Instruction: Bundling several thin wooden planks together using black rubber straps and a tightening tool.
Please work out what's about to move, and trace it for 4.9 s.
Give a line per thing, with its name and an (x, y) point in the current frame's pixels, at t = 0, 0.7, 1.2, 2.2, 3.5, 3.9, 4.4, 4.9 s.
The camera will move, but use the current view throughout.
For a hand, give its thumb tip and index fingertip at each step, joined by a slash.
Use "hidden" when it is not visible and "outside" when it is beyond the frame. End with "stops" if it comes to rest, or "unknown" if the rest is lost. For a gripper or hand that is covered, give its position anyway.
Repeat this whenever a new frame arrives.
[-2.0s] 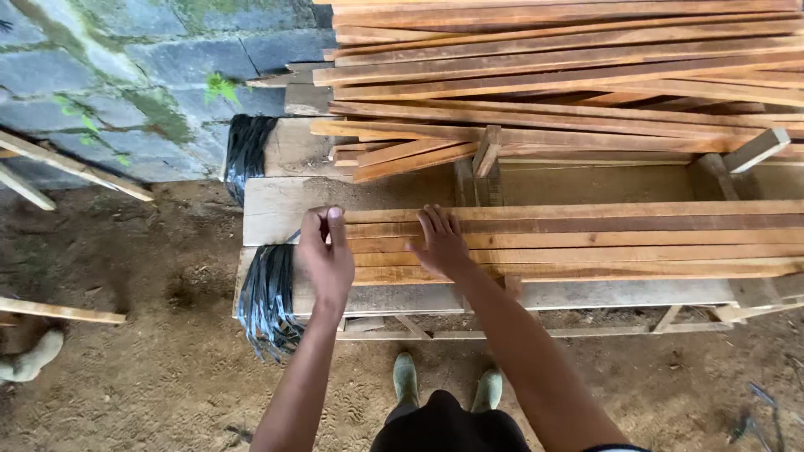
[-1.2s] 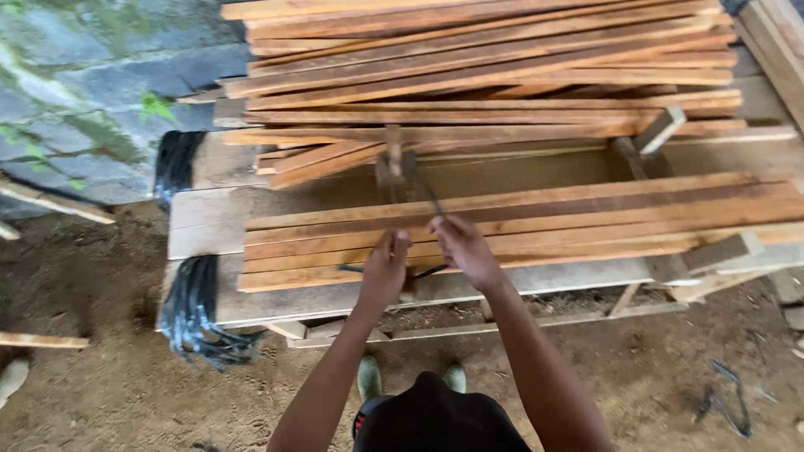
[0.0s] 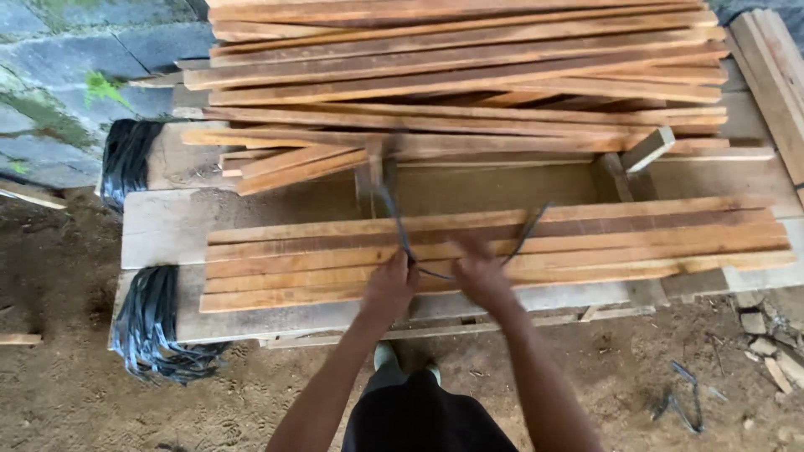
black rubber strap: (433, 274) (418, 258) (481, 234) (521, 228) (461, 210) (588, 252) (600, 241) (550, 238)
left hand: (416, 268)/(411, 266) (412, 257)/(403, 261) (407, 257)/(403, 256) (460, 225)/(442, 219) (449, 261)/(445, 251) (460, 309)/(457, 308) (457, 300)/(457, 286) (449, 286)/(450, 278)
right hand: (454, 258)/(448, 244) (419, 259)/(414, 256) (479, 232)/(482, 229) (463, 196)/(464, 196) (463, 209)/(456, 208) (464, 211)/(463, 220) (464, 202)/(464, 201) (477, 193)/(477, 193)

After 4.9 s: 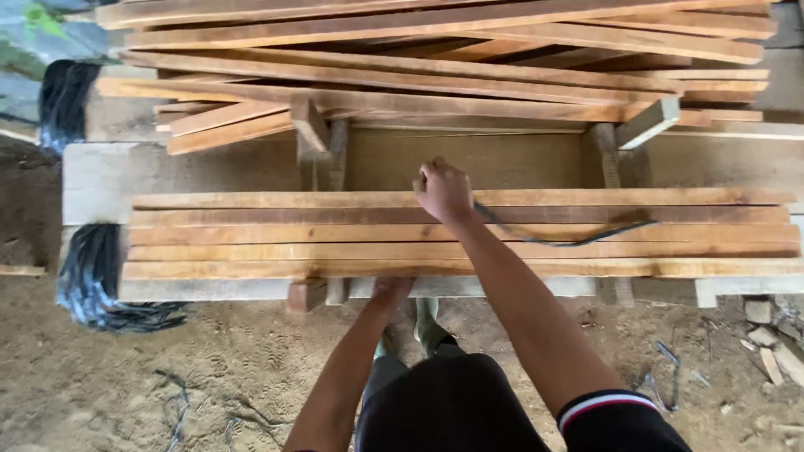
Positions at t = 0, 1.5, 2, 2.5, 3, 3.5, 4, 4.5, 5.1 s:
black rubber strap: (515, 232) (436, 230) (400, 257) (347, 216) (344, 231) (347, 217) (359, 218) (350, 211) (345, 229)
left hand: (410, 268)/(412, 259) (372, 313)/(380, 299) (351, 300)/(351, 304) (335, 250)/(323, 259) (336, 215)/(330, 211) (343, 220)/(346, 208) (352, 231)/(356, 222) (339, 217)/(344, 213) (343, 207)/(351, 201)
right hand: (427, 179)/(427, 180) (444, 257)/(438, 245) (406, 234)/(391, 215) (346, 182)/(344, 182) (347, 185)/(358, 188) (352, 190)/(349, 185) (373, 201)/(379, 200) (355, 187)/(349, 184) (353, 173)/(350, 178)

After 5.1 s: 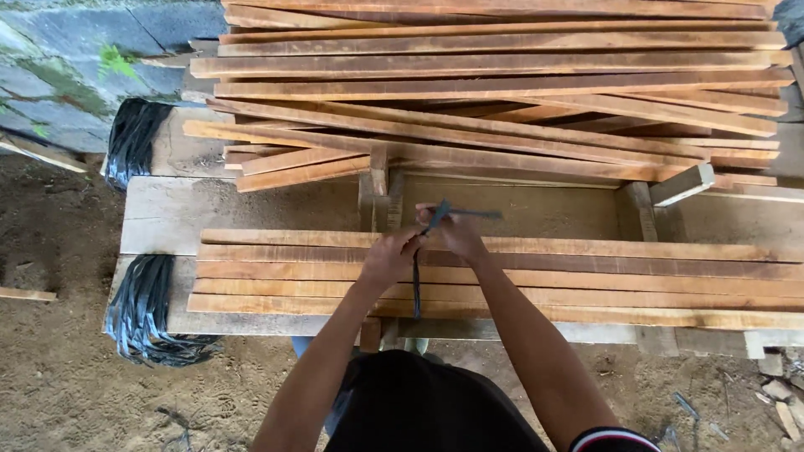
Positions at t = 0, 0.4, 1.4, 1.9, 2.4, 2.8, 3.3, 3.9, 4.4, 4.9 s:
left hand: (417, 236)/(423, 231) (428, 228)/(424, 227) (425, 225)/(421, 225) (431, 231)/(422, 224) (402, 226)/(419, 227) (423, 223)/(423, 238) (434, 238)/(425, 231) (423, 222)/(422, 216) (418, 216)/(417, 205) (414, 221)/(415, 216)
right hand: (428, 205)/(420, 209) (432, 212)/(436, 211) (429, 218)/(427, 216) (429, 210)/(434, 224) (432, 209)/(431, 219) (434, 212)/(439, 222) (430, 208)/(441, 219) (428, 214)/(431, 217) (428, 215)/(430, 212) (419, 220)/(430, 219)

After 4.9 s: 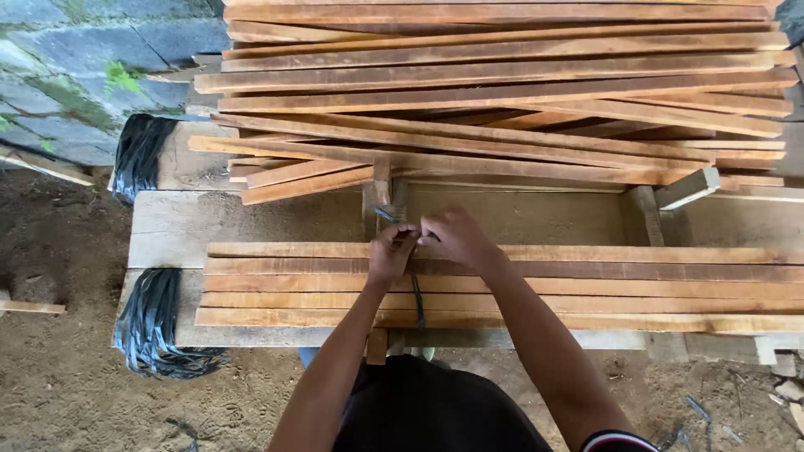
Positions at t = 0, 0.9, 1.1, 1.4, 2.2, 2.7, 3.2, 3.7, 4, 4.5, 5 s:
left hand: (414, 233)/(415, 228) (417, 236)/(397, 226) (415, 230)/(390, 217) (422, 236)/(412, 232) (415, 233)/(412, 237) (414, 230)/(416, 233) (414, 227)/(419, 238) (411, 227)/(415, 227) (413, 225)/(415, 233) (396, 216)/(412, 233) (416, 238)/(420, 261)
right hand: (420, 232)/(430, 230) (419, 240)/(419, 232) (423, 244)/(422, 237) (423, 243)/(422, 241) (423, 218)/(428, 210) (419, 236)/(430, 239) (423, 211)/(430, 214) (425, 225)/(427, 223) (424, 223)/(431, 225) (430, 192)/(427, 207) (444, 186)/(437, 196)

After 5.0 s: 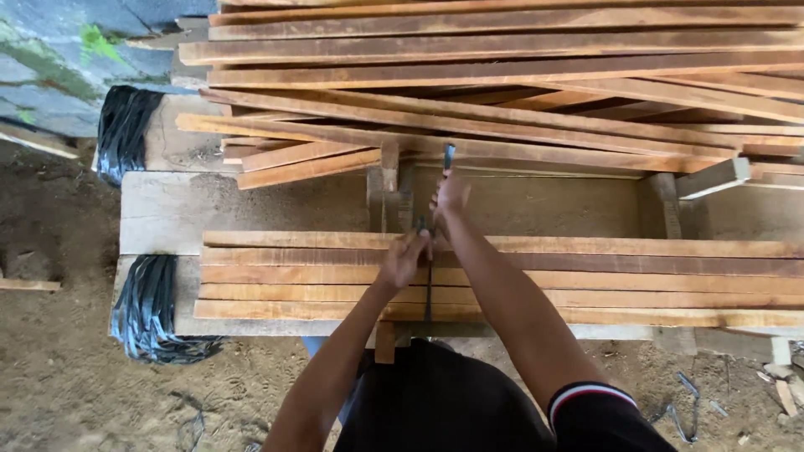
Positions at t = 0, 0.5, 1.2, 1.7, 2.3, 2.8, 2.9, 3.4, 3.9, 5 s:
black rubber strap: (430, 254) (427, 253) (430, 258) (423, 262) (427, 267) (422, 273) stops
left hand: (427, 231)/(430, 254) (424, 235)/(412, 266) (415, 233)/(427, 256) (413, 232)/(412, 258) (423, 248)/(427, 268) (416, 225)/(416, 242) (422, 229)/(423, 249) (416, 254)/(427, 269) (414, 220)/(412, 237) (414, 221)/(414, 243)
right hand: (454, 173)/(446, 183) (427, 183)/(425, 190) (438, 190)/(430, 192) (435, 197)/(435, 202) (423, 204)/(424, 216) (421, 200)/(433, 199) (425, 193)/(423, 207) (415, 205)/(432, 208) (418, 195)/(420, 212) (419, 191)/(418, 208)

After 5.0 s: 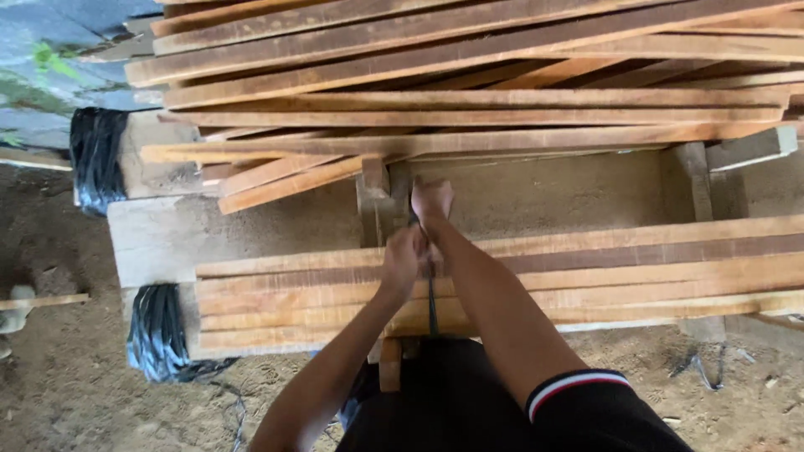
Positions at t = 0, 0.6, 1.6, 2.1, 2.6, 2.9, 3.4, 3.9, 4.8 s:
black rubber strap: (430, 270) (426, 263) (425, 265) (427, 273) (428, 257) (430, 254) (422, 254) (427, 261) (433, 270)
left hand: (416, 224)/(418, 248) (417, 251)/(414, 281) (416, 249)/(420, 276) (421, 243)/(418, 270) (436, 238)/(430, 214) (408, 195)/(419, 204) (412, 195)/(422, 222) (422, 228)/(409, 256) (424, 219)/(422, 244)
right hand: (420, 181)/(421, 200) (421, 185)/(420, 206) (420, 184)/(417, 205) (420, 195)/(420, 209) (466, 187)/(461, 208) (445, 248)/(438, 250) (425, 269)/(419, 241) (428, 268)/(423, 235) (454, 254)/(436, 247)

